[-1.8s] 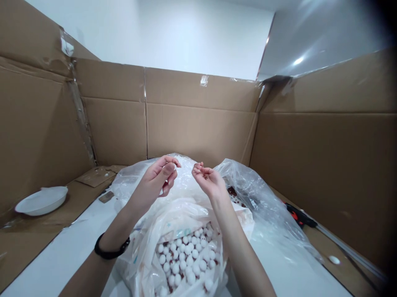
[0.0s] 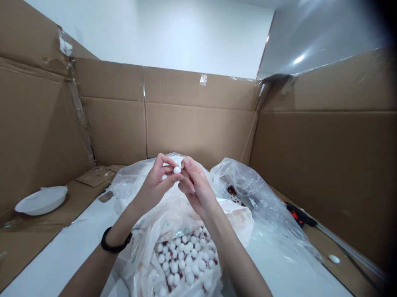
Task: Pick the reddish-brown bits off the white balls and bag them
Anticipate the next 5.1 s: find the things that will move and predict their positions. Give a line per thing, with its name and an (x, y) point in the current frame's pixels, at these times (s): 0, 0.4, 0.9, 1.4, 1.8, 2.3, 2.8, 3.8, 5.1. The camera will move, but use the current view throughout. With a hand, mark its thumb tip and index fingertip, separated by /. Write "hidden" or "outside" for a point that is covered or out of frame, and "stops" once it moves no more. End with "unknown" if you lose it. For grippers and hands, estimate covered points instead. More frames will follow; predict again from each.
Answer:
handful of white balls: (164, 177) (162, 180) (165, 179) hidden hidden hidden hidden (163, 178) (161, 191)
left hand: (183, 171)/(173, 169) (181, 174)/(178, 173) (182, 173)/(183, 172) (179, 169)/(178, 169) (179, 168)/(178, 170) (177, 170)/(177, 171) (177, 172)/(178, 173) (168, 159)/(164, 181) (177, 162)/(177, 166)
right hand: (186, 158)/(186, 173) (186, 158)/(185, 172) (188, 158)/(187, 171) (188, 158)/(187, 171) (189, 158)/(187, 171) (185, 160)/(186, 169) (181, 161)/(185, 166) (195, 164)/(200, 157) (182, 160)/(182, 168)

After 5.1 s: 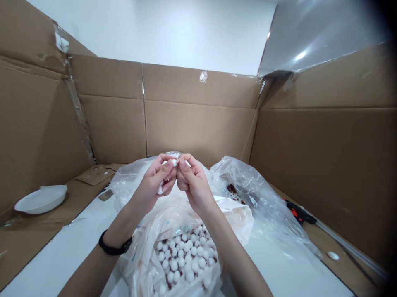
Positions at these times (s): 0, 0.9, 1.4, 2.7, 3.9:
left hand: (176, 160)/(176, 164) (176, 162)/(174, 166) (172, 159)/(169, 164) (174, 168)/(179, 166) (178, 170)/(181, 167)
right hand: (181, 158)/(180, 167) (179, 160)/(181, 164) (180, 156)/(180, 164) (189, 171)/(193, 160) (179, 163)/(181, 159)

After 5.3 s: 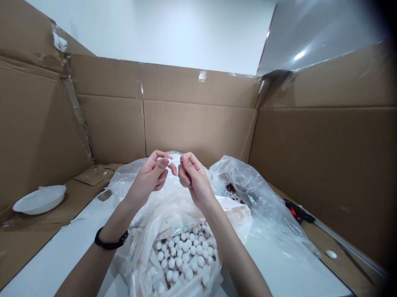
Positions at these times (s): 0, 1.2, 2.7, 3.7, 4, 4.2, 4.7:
handful of white balls: hidden hidden (145, 174) (158, 185) hidden hidden hidden
white ball: hidden hidden hidden (167, 170) (182, 180) (181, 179) (178, 168)
left hand: (171, 156)/(172, 159) (179, 164)/(172, 171) (136, 162)/(142, 161) (167, 161)/(162, 189) (182, 179)/(183, 191) (180, 178)/(180, 191) (180, 167)/(182, 186)
right hand: (184, 155)/(184, 168) (178, 159)/(184, 166) (187, 162)/(190, 157) (189, 160)/(193, 171) (182, 168)/(187, 174) (180, 166)/(183, 175) (182, 165)/(182, 169)

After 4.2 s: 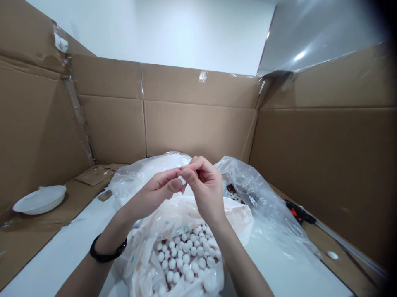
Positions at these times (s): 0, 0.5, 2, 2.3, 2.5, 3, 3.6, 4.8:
handful of white balls: hidden hidden hidden hidden (170, 192) (162, 174) (161, 172) hidden
white ball: (182, 179) (179, 168) (170, 163) hidden hidden hidden hidden hidden
left hand: (181, 178)/(181, 191) (181, 167)/(183, 186) (171, 162)/(167, 181) unknown
right hand: (181, 167)/(184, 175) (183, 165)/(183, 169) (183, 165)/(183, 157) (198, 161)/(205, 151) (200, 156)/(207, 153) (190, 156)/(194, 154) (195, 152)/(191, 149) (185, 160)/(187, 154)

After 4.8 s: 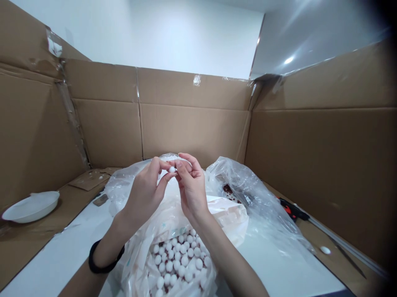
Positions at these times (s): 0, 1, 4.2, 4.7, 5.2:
right hand: (179, 161)/(181, 156) (179, 162)/(179, 162) (235, 184)/(231, 182) unknown

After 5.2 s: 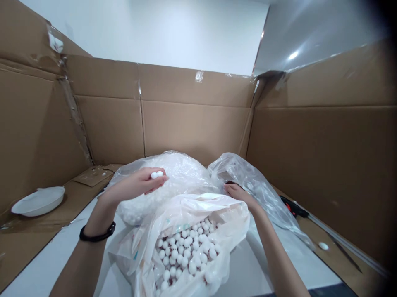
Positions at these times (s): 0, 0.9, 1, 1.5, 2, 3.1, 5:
handful of white balls: (157, 175) hidden hidden hidden hidden (173, 178) (93, 296)
white ball: hidden (168, 177) (169, 175) hidden hidden (191, 178) hidden
left hand: (169, 179)/(159, 187) (168, 177)/(166, 184) (167, 176)/(165, 183) (165, 175)/(164, 180) (171, 175)/(166, 180) (186, 172)/(177, 193) (126, 283)/(134, 287)

